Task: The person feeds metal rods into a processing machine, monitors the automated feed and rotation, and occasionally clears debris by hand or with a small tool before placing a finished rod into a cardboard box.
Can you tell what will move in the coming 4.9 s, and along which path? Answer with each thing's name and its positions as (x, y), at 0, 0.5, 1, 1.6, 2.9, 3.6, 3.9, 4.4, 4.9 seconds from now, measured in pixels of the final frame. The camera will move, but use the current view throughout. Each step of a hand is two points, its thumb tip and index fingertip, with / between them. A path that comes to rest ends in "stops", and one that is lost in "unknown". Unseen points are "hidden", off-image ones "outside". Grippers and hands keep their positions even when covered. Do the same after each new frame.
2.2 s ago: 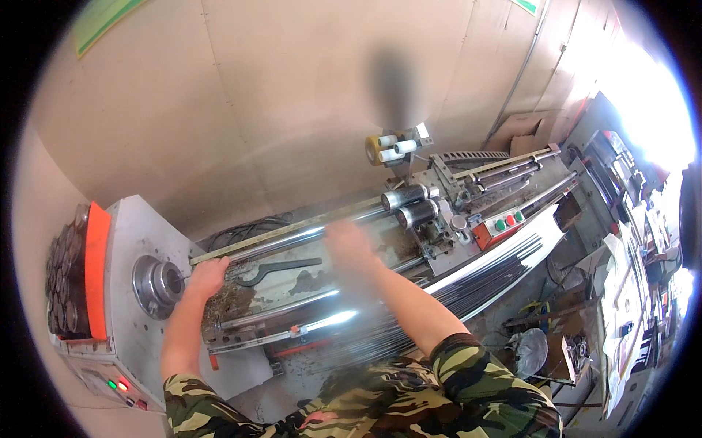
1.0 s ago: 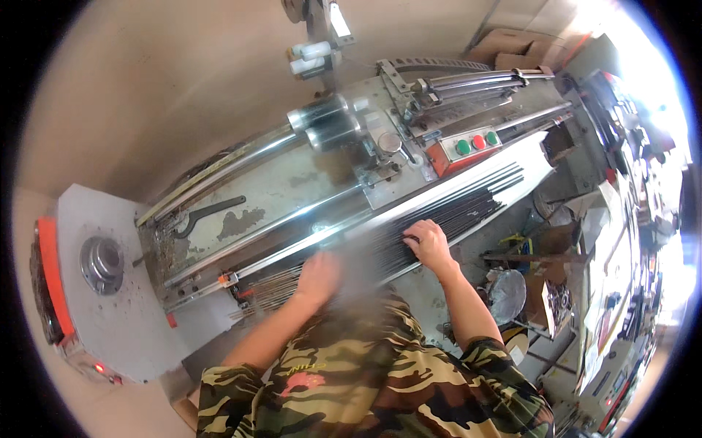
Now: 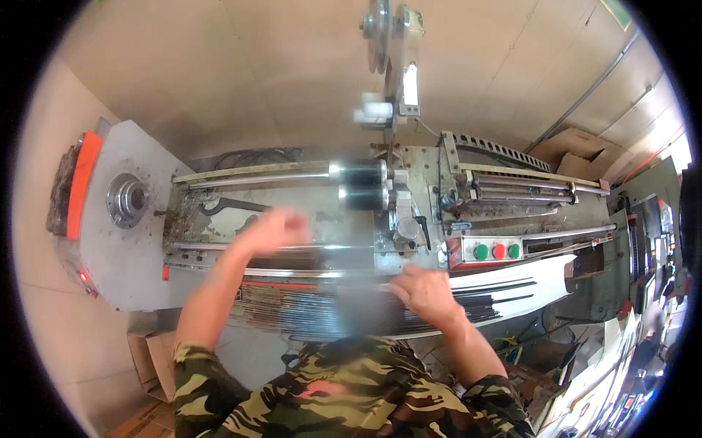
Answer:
thin dark metal rod: (411, 280) (406, 234) (411, 191) (452, 188) (459, 185) (459, 182) (446, 181) (384, 182) (259, 185)
left hand: (307, 237)/(305, 226) (376, 167)/(383, 171) (372, 174)/(378, 165) (379, 175)/(373, 171) (367, 175)/(369, 174) (365, 174)/(365, 162) (351, 195)/(357, 169) (289, 199)/(290, 194) (191, 202)/(192, 192)
right hand: (395, 291)/(401, 290) (380, 239)/(386, 238) (380, 200)/(390, 201) (424, 189)/(433, 191) (429, 186)/(441, 170) (420, 176)/(422, 180) (407, 183)/(412, 182) (352, 190)/(355, 174) (251, 253)/(245, 241)

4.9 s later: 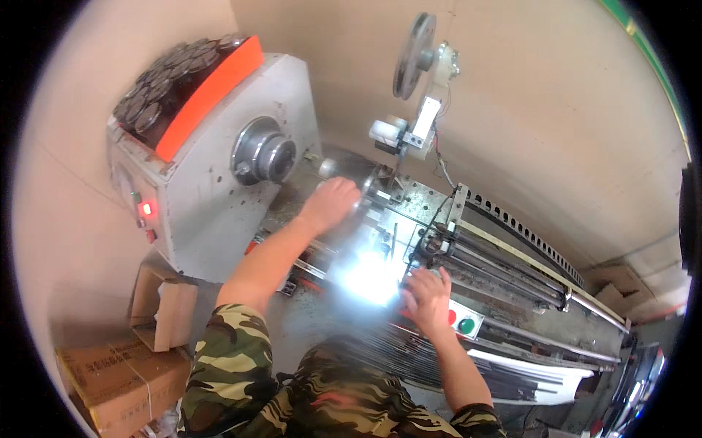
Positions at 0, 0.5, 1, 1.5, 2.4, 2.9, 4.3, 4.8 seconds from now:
thin dark metal rod: (444, 235) (416, 220) (413, 220) (411, 218) (422, 221) (453, 228) outside outside
left hand: (347, 204)/(354, 195) (306, 188)/(315, 177) (312, 196)/(323, 181) (311, 203)/(317, 180) (307, 204)/(309, 174) (332, 190)/(334, 170) (307, 429)/(292, 427) outside
right hand: (407, 293)/(410, 281) (371, 318)/(375, 296) (375, 212)/(386, 201) (381, 212)/(393, 202) (388, 209)/(393, 207) (435, 218)/(439, 214) outside outside

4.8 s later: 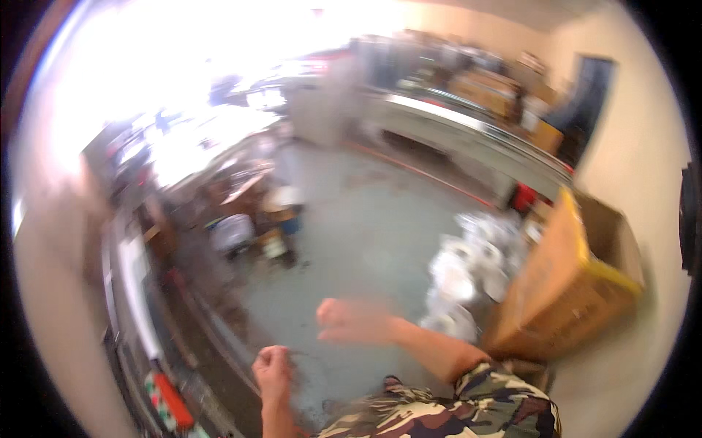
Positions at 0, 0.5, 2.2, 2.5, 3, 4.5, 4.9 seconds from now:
thin dark metal rod: (211, 298) (337, 271) (196, 433) outside outside outside outside
scrap of clear plastic tape: (467, 274) (578, 248) hidden hidden hidden hidden hidden
left hand: (276, 347)/(283, 351) (332, 322)/(340, 328) outside outside unknown
right hand: (326, 334)/(327, 324) (589, 250)/(596, 244) outside outside outside outside outside

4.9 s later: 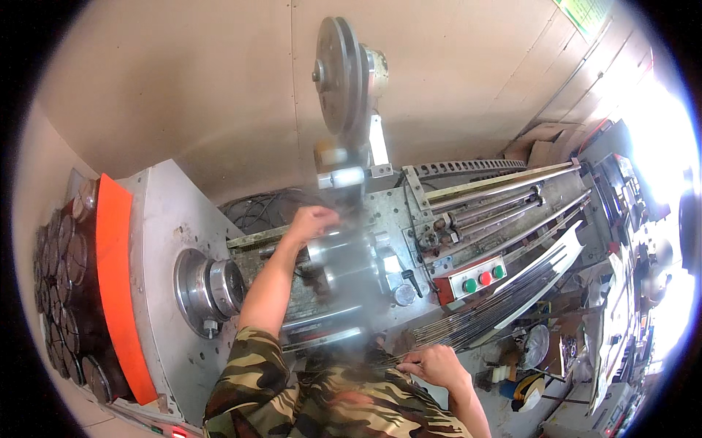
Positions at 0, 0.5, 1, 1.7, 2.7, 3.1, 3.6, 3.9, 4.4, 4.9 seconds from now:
thin dark metal rod: (419, 364) (430, 372) (433, 346) (428, 240) (438, 222) (437, 222) (449, 220) (447, 222) (423, 239) (398, 248)
left hand: (335, 216)/(334, 215) (334, 189)/(333, 189) (342, 232)/(346, 228) (335, 250)/(330, 258) (346, 247)/(341, 244) (339, 245)/(340, 240) (348, 255)/(340, 225) (346, 274)/(347, 251) (360, 276)/(360, 264) (332, 291)/(326, 281)
right hand: (399, 367)/(405, 364) (409, 374)/(414, 373) (414, 352)/(420, 348) (399, 254)/(403, 252) (390, 234)/(390, 231) (390, 236)/(394, 228) (398, 232)/(403, 230) (400, 243)/(403, 230) (388, 302)/(394, 303) (354, 312)/(360, 315)

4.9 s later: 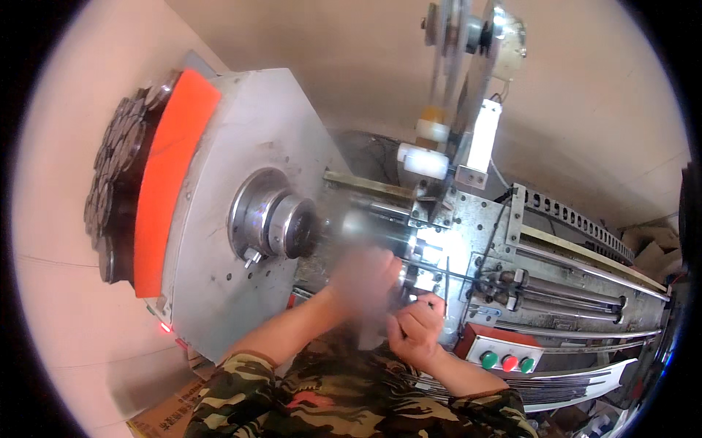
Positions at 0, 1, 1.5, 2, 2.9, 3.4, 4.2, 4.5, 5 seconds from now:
thin dark metal rod: (474, 280) (498, 289) (500, 286) (497, 281) (504, 284) (501, 283) (494, 271) (495, 271) (487, 260)
left hand: (388, 283)/(389, 270) (373, 257)/(377, 250) (371, 257)/(380, 248) (358, 267)/(364, 239) (357, 274)/(356, 243) (355, 269)/(358, 240) (354, 239)/(376, 215) (357, 240)/(383, 217) (361, 241)/(390, 220)
right hand: (394, 317)/(396, 324) (450, 384)/(471, 367) (517, 307)/(541, 291) (519, 306)/(539, 294) (520, 302)/(537, 295) (525, 298)/(538, 293) (481, 281)/(493, 271) (451, 266)/(464, 256) (470, 274)/(479, 266)

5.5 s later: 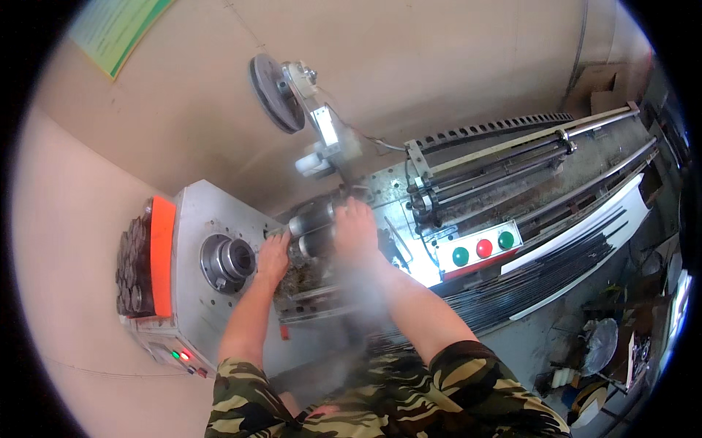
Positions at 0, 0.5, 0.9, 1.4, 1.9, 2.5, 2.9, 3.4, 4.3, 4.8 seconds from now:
thin dark metal rod: (373, 208) (389, 203) (381, 207) (370, 211) (363, 212) (369, 212) (369, 213) (375, 209) (361, 218) (369, 213)
left hand: (283, 249)/(287, 230) (288, 249)/(296, 226) (283, 252)/(291, 228) (277, 253)/(284, 229) (280, 250)/(289, 228) (298, 248)/(311, 223) (316, 239)/(329, 216) (303, 245)/(316, 220) (270, 258)/(281, 240) (292, 250)/(305, 231)
right hand: (343, 224)/(343, 211) (354, 229)/(358, 207) (371, 212)/(373, 204) (383, 203)/(385, 197) (386, 199)/(388, 195) (380, 208)/(382, 200) (387, 205)/(387, 195) (401, 199)/(401, 191) (405, 198)/(407, 188) (406, 199)/(408, 191)

